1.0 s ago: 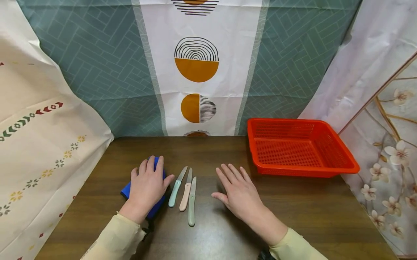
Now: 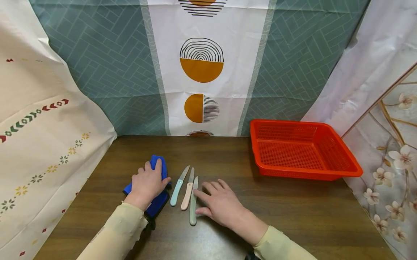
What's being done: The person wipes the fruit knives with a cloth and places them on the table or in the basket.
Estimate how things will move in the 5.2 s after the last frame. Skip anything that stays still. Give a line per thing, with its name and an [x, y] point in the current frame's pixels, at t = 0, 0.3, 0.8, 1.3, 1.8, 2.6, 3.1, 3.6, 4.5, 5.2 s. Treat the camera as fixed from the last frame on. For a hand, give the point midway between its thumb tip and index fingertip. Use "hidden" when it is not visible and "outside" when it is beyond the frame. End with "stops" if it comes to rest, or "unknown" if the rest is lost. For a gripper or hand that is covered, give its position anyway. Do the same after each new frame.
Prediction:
blue cloth: [150, 186] [149, 187] [147, 187] [147, 185] [147, 181] [146, 179] [148, 175] [162, 167] [184, 162] [185, 162]
green-handled fruit knife: [194, 201] [194, 201] [193, 200] [196, 195] [204, 189] [212, 182] [219, 174] [222, 164] stops
left hand: [162, 170] [160, 172] [160, 173] [160, 174] [162, 174] [158, 173] [160, 164] [174, 158] [199, 165] [205, 170]
right hand: [193, 201] [192, 202] [192, 205] [197, 204] [207, 197] [218, 190] [223, 177] [223, 169] [222, 169] [220, 169]

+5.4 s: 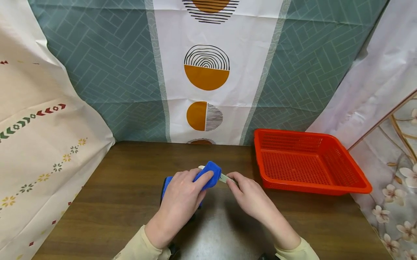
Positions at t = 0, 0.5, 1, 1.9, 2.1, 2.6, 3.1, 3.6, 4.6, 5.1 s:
blue cloth: [196, 183] [187, 181] [180, 180] [174, 176] [176, 175] [183, 177] [187, 178] [194, 182] [182, 181] [176, 180]
green-handled fruit knife: [225, 178] [224, 177] [225, 176] [226, 171] [227, 169] [225, 172] [222, 173] [223, 176] [224, 173] [224, 172]
left hand: [209, 183] [201, 177] [193, 172] [188, 166] [190, 166] [196, 170] [200, 173] [207, 178] [195, 172] [191, 170]

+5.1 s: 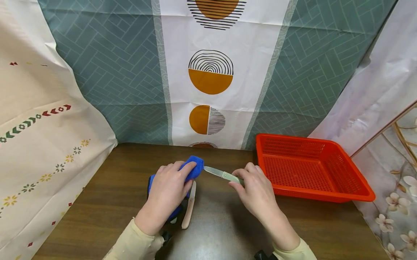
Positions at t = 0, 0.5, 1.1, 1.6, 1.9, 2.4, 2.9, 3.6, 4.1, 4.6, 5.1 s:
blue cloth: [179, 183] [175, 181] [175, 180] [175, 180] [175, 180] [184, 181] [193, 183] [196, 185] [190, 184] [179, 181] [172, 180]
left hand: [193, 173] [190, 171] [189, 169] [189, 170] [190, 170] [197, 173] [205, 179] [209, 182] [204, 179] [193, 172] [186, 168]

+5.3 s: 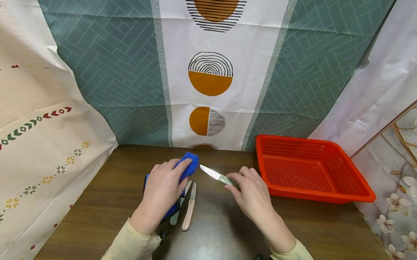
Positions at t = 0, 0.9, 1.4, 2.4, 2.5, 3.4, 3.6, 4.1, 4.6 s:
blue cloth: [174, 181] [199, 187] [198, 186] [187, 184] [185, 183] [175, 182] stops
green-handled fruit knife: [224, 179] [226, 181] [225, 181] [224, 179] [224, 179] [224, 179] [225, 179] [229, 175] [247, 167]
left hand: [188, 170] [212, 185] [212, 187] [202, 178] [201, 177] [191, 171] stops
right hand: [225, 185] [225, 184] [225, 185] [225, 185] [225, 185] [225, 185] [225, 185] [230, 180] [249, 173]

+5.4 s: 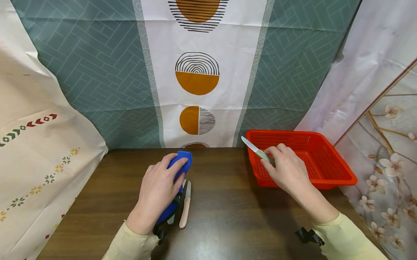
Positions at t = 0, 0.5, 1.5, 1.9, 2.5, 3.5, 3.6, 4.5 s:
blue cloth: [171, 182] [170, 181] [161, 185] [159, 185] [157, 185] [159, 186] stops
green-handled fruit knife: [261, 154] [271, 150] [270, 155] [268, 155] [264, 162] [261, 167] stops
left hand: [184, 168] [183, 167] [173, 169] [170, 168] [167, 167] [170, 170] stops
right hand: [263, 160] [271, 157] [269, 161] [268, 162] [263, 168] [262, 173] [262, 172] [263, 147]

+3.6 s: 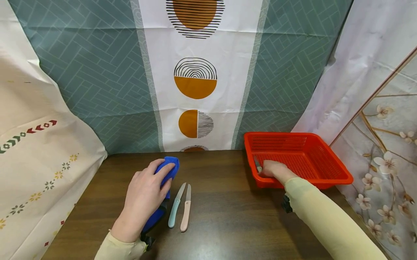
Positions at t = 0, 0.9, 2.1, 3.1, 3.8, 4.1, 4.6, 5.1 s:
pink-handled fruit knife: [187, 207] [187, 207] [187, 207] [187, 207] [186, 206] [188, 205] [192, 202] [194, 201]
right hand: [261, 174] [261, 149] [203, 190] [187, 205] [185, 209] [186, 209] [195, 209] [200, 206]

